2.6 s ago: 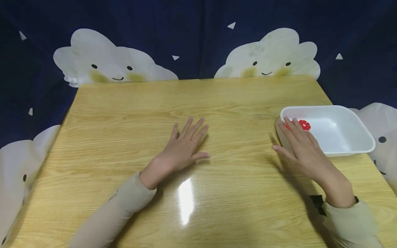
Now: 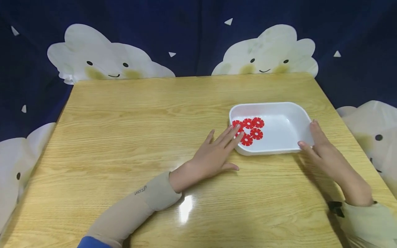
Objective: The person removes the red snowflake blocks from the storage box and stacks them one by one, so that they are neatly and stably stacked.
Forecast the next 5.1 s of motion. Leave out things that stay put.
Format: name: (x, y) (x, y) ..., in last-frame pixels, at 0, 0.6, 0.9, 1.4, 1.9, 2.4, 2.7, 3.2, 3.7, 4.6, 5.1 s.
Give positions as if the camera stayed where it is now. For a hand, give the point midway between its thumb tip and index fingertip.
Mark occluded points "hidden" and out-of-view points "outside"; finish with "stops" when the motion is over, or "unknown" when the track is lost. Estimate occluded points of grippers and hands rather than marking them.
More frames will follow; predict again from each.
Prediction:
white plastic storage box: (272, 128) (240, 128) (227, 129) (207, 128) (196, 127) stops
red snowflake block: (257, 123) (231, 122) (219, 123) (201, 122) (191, 121) (190, 121) (190, 121) (190, 121) (189, 122) (190, 124) (193, 121)
red snowflake block: (256, 134) (228, 133) (215, 134) (197, 134) (188, 133) stops
red snowflake block: (246, 140) (216, 139) (204, 140) (185, 141) (175, 140) stops
red snowflake block: (248, 123) (221, 122) (209, 124) (191, 124) (181, 123) stops
red snowflake block: (237, 125) (210, 124) (197, 126) (179, 126) (169, 126) stops
left hand: (243, 150) (209, 148) unknown
right hand: (309, 132) (277, 138) (265, 140) (246, 138) (236, 136) (233, 133) (217, 125) (193, 121) (192, 122) (194, 124) (197, 121)

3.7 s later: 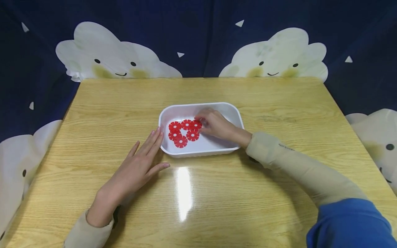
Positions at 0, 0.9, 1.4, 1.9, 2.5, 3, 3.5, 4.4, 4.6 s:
red snowflake block: (196, 125) (197, 127) (201, 124) (233, 110) (266, 124) (268, 128) stops
right hand: (198, 124) (200, 126) (205, 124) (238, 111) (270, 124) (271, 129) (271, 123) (222, 118) (206, 125)

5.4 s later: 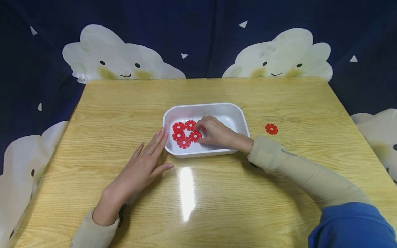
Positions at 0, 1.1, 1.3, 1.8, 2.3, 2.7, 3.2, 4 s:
red snowflake block: (195, 136) (207, 126) (218, 122) (258, 114) (273, 126) (272, 128) stops
right hand: (198, 136) (211, 126) (223, 122) (262, 116) (277, 127) (276, 129) (274, 126) unknown

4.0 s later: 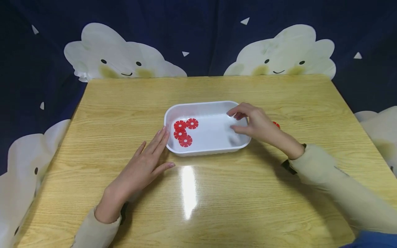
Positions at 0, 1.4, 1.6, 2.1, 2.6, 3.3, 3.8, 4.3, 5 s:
red snowflake block: (185, 141) (184, 141) (185, 140) (186, 139) (204, 129) (257, 113) (273, 123) (274, 126) (273, 128)

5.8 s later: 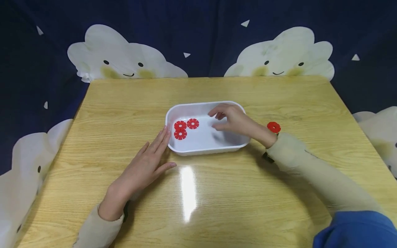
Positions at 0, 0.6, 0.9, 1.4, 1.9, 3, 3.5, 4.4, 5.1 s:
red snowflake block: (193, 124) (193, 124) (192, 124) (192, 125) (192, 126) (202, 129) (260, 110) (275, 126) (274, 127)
right hand: (214, 121) (197, 125) (195, 125) (196, 125) (196, 126) (206, 128) (263, 111) (279, 126) (279, 126)

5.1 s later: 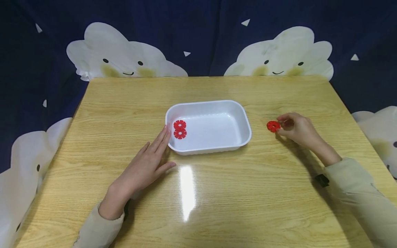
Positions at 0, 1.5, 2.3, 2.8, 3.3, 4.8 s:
red snowflake block: (180, 125) (180, 125) (179, 125) (180, 126) (182, 127) (227, 119)
right hand: (279, 125) (191, 124) (181, 125) (183, 125) (185, 126) (233, 119)

